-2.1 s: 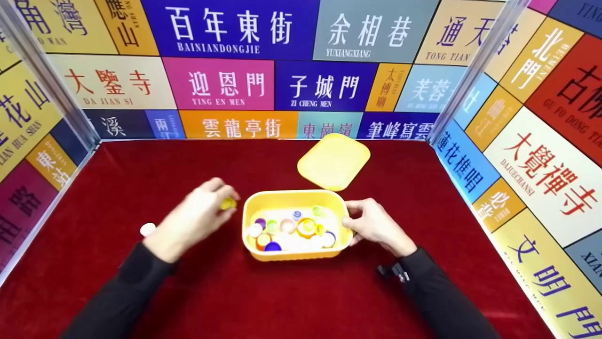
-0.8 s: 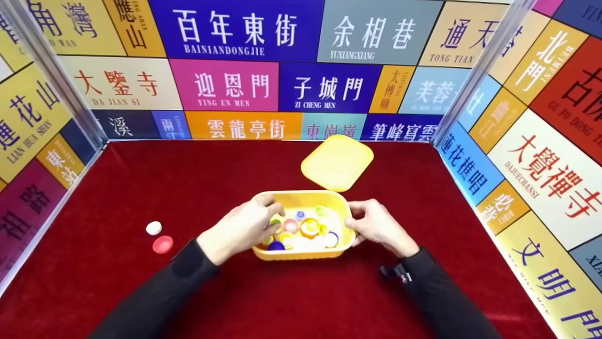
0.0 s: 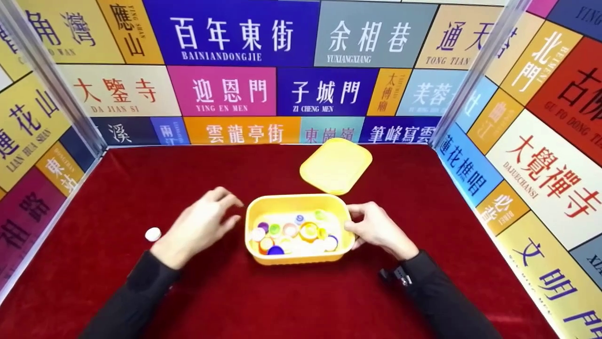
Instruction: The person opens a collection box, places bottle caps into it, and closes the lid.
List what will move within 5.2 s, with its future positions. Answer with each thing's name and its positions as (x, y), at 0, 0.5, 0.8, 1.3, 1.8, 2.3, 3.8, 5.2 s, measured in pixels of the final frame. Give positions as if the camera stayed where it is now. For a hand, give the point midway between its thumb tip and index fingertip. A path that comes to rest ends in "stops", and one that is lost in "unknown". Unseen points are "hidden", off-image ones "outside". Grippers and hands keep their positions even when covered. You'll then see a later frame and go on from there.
white bottle cap: (152, 234) hidden hidden hidden hidden (171, 219) hidden (270, 228)
left hand: (246, 207) (197, 202) (178, 212) (170, 222) (172, 220) (187, 213) (282, 218) (218, 218)

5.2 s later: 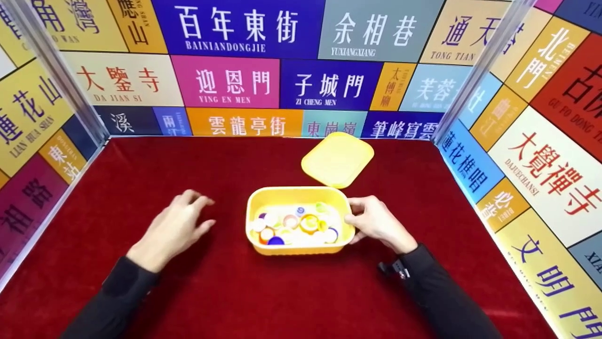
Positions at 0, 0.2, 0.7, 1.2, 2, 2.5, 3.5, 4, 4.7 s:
red bottle cap: hidden hidden (164, 239) (165, 239) (192, 216) (248, 202) (269, 203) stops
left hand: (219, 208) (201, 218) (176, 235) (177, 236) (207, 210) (260, 198) (274, 199) (261, 201) (260, 199)

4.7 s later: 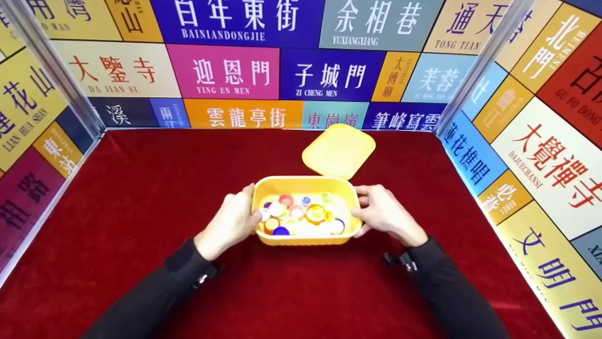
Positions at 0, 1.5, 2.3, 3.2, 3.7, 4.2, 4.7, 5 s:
yellow plastic box: (307, 211) (310, 207) (282, 213) (280, 218) stops
left hand: (261, 193) (264, 191) (246, 195) stops
right hand: (351, 200) (354, 196) (334, 201) (363, 151) (359, 156) (358, 157) stops

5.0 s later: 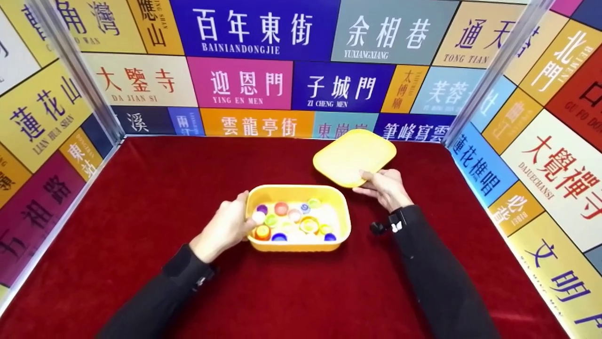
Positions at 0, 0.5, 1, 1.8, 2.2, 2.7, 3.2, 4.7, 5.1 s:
yellow plastic box: (298, 218) (298, 218) (298, 218) (298, 218) (298, 218) (298, 218) (298, 218) (298, 218) (303, 240)
yellow plastic lid: (355, 158) (349, 158) (324, 158) (315, 158) (321, 181) (314, 186) (304, 197) (297, 214) (303, 212)
left hand: (259, 201) (262, 192) (294, 180) (276, 182) (278, 188) (263, 174) (261, 188) (257, 205) (264, 201)
right hand: (364, 168) (364, 173) (342, 180) (369, 158) (368, 175) (359, 178) (351, 187) (344, 202) (349, 198)

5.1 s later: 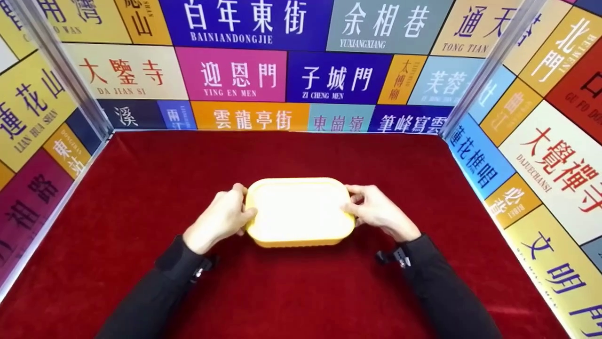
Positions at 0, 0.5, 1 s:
left hand: (258, 198) (297, 194) unknown
right hand: (346, 193) (321, 194) unknown

